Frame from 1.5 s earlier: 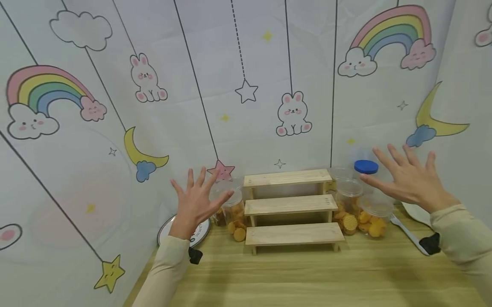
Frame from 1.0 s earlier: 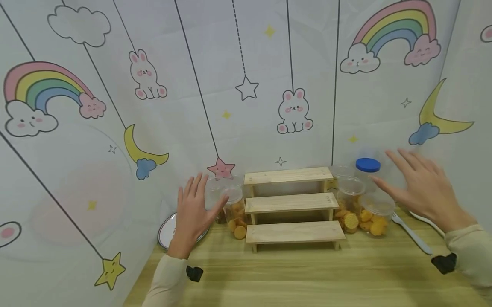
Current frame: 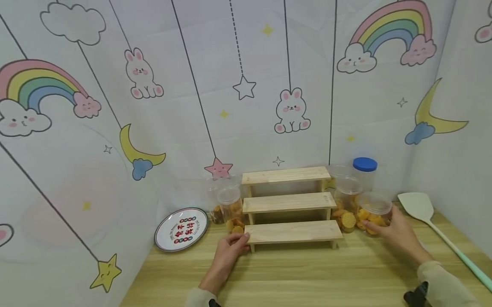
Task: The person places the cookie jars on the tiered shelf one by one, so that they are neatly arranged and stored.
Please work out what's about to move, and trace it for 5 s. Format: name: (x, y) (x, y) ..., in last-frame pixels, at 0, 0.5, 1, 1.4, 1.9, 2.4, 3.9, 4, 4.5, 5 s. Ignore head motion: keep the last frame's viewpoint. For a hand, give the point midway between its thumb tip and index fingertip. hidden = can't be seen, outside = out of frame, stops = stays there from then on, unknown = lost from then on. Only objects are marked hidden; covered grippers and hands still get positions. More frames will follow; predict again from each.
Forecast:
short clear jar of orange cookies: (373, 214) (375, 214) (382, 215) (354, 216) (308, 202) (285, 188) (262, 164) stops
right hand: (363, 210) (365, 213) (370, 217) (347, 216) (301, 204) (279, 190) (264, 171) (263, 171) (267, 177) (304, 189)

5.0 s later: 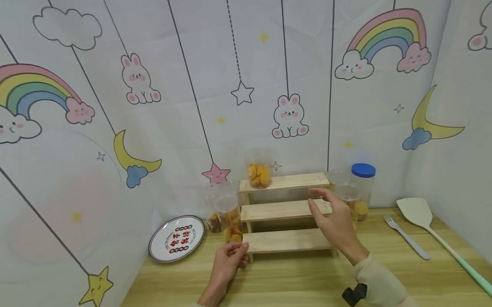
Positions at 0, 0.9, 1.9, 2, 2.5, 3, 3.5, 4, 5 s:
tall clear jar of round biscuits: (347, 201) (347, 201) (349, 213) (349, 213) (352, 204) (354, 195) (350, 189) (328, 173) (290, 162)
right hand: (303, 195) (349, 211) (341, 212) (342, 211) (346, 206) (348, 197) (342, 189) (321, 177) (287, 167)

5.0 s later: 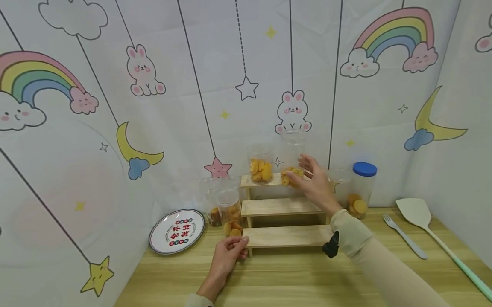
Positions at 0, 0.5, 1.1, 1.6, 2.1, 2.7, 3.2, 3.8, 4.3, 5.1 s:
cookie jar with blue lid: (361, 190) (361, 190) (361, 190) (361, 190) (361, 190) (361, 190) (360, 190) (361, 190) (367, 192) (366, 177)
right hand: (289, 163) (285, 171) (285, 171) (288, 173) (327, 178) (368, 185) (354, 191) (353, 193) (358, 193) (359, 183)

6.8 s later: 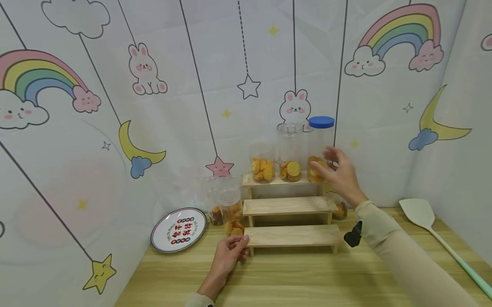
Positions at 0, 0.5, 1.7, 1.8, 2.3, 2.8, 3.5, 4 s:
cookie jar with blue lid: (320, 150) (316, 148) (310, 149) stops
clear jar with a few cookies: (340, 204) (340, 204) (340, 204) (340, 204) (340, 204) (340, 204) (341, 192) (345, 191)
right hand: (314, 155) (311, 163) (308, 169) (310, 169) (337, 171) (349, 182) (336, 193) (340, 191)

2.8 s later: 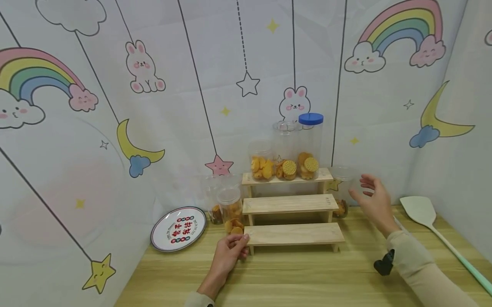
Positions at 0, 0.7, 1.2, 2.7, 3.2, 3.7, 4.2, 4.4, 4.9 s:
clear jar with a few cookies: (341, 192) (342, 190) (345, 190) (313, 185) (279, 185) (275, 181) (275, 181) (275, 181) (270, 181)
right hand: (349, 181) (336, 191) (341, 189) (310, 185) (277, 186) (275, 194) (276, 199) (277, 200) (273, 200)

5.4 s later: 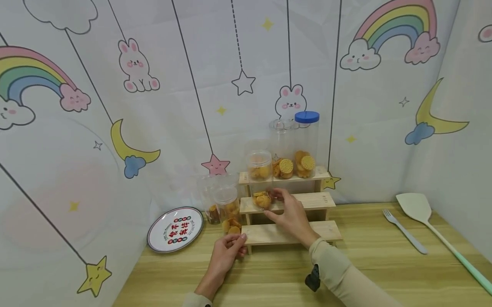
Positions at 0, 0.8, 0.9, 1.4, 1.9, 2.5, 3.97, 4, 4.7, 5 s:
clear-lidded jar of brown cookies: (229, 211) (229, 211) (229, 211) (229, 211) (229, 211) (229, 214) (241, 212) (244, 214) (298, 197) (303, 182)
left hand: (242, 233) (242, 233) (241, 233) (241, 233) (239, 234) (223, 224) (241, 221) (244, 222) (291, 205) (300, 191)
right hand: (264, 200) (309, 200) (322, 204) (328, 224) stops

